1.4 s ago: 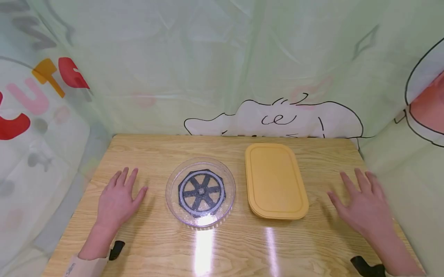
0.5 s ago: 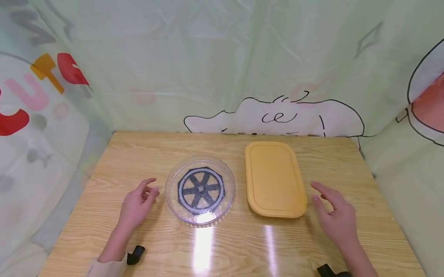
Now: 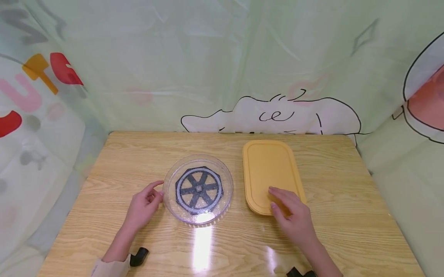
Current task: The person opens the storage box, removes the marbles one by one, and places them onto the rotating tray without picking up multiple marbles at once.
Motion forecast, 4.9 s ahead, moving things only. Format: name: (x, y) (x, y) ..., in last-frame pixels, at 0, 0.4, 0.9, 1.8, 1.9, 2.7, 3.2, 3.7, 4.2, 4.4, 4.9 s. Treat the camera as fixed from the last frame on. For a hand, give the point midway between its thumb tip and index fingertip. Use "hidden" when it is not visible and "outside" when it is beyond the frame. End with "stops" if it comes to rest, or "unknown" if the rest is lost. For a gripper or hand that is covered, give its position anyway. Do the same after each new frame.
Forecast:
yellow plastic box lid: (273, 177) (273, 177) (273, 177) (273, 177) (273, 177) (274, 177) (277, 176) (281, 172) (287, 164) (295, 159) (321, 161)
left hand: (175, 187) (180, 188) (182, 189) (185, 193) stops
right hand: (280, 197) (260, 202) (258, 202) (258, 201) (259, 202) (259, 200) (264, 197) (275, 193) (300, 183) (318, 177) (366, 172)

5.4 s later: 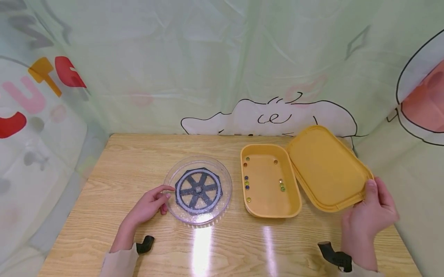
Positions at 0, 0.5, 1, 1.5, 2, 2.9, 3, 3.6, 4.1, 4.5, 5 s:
yellow plastic box lid: (329, 168) (332, 171) (329, 178) stops
right hand: (383, 177) (380, 183) (376, 192) (374, 193) (358, 182) (309, 163) (302, 161) (283, 152) (263, 155) (258, 161) (254, 166)

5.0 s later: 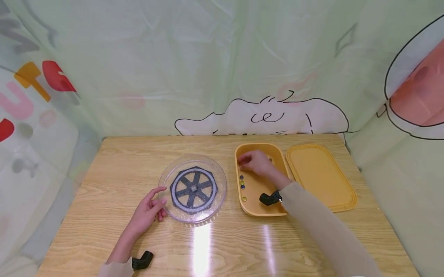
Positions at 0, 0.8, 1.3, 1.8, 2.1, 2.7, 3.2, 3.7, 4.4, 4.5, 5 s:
red glass marble: (240, 165) (240, 164) (244, 158) (242, 154) (234, 157) (219, 165) (209, 172) (201, 175) (179, 183) (178, 183) (175, 183)
right hand: (249, 165) (249, 164) (253, 158) (252, 155) (243, 157) (229, 165) (220, 172) (211, 176) (190, 185) (189, 184) (185, 183)

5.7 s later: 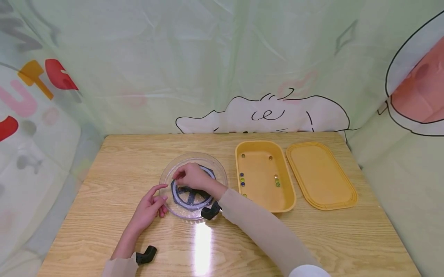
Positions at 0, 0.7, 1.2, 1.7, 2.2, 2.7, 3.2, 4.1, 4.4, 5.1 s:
red glass marble: (176, 181) (188, 213) stops
green glass marble: (243, 155) (243, 155) (243, 155) (243, 155) (243, 155) (243, 155) (242, 157) (242, 154) (243, 149) (225, 148)
right hand: (185, 182) (189, 174) (208, 161) (233, 153) (250, 150) (251, 154) (250, 158) (251, 155) (252, 149) (236, 148)

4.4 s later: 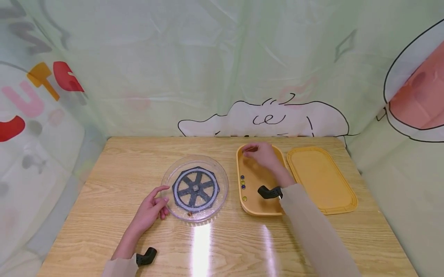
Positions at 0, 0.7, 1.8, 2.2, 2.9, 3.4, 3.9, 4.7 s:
green glass marble: (244, 152) (228, 151) (189, 173) (184, 178) (184, 183) (183, 183) (173, 200) (173, 200)
right hand: (253, 152) (237, 151) (199, 173) (194, 180) (194, 185) (194, 185) (194, 181) (208, 165)

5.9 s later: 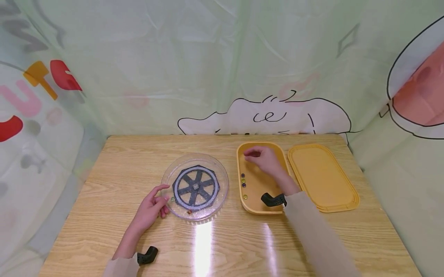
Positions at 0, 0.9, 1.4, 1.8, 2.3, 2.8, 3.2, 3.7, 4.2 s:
dark blue glass marble: (243, 175) (243, 175) (242, 176) (242, 176) (242, 175) (243, 168) (243, 164) (233, 167) (216, 174)
right hand: (255, 156) (252, 174) (252, 175) (251, 176) (252, 175) (254, 169) (253, 165) (243, 168) (226, 176)

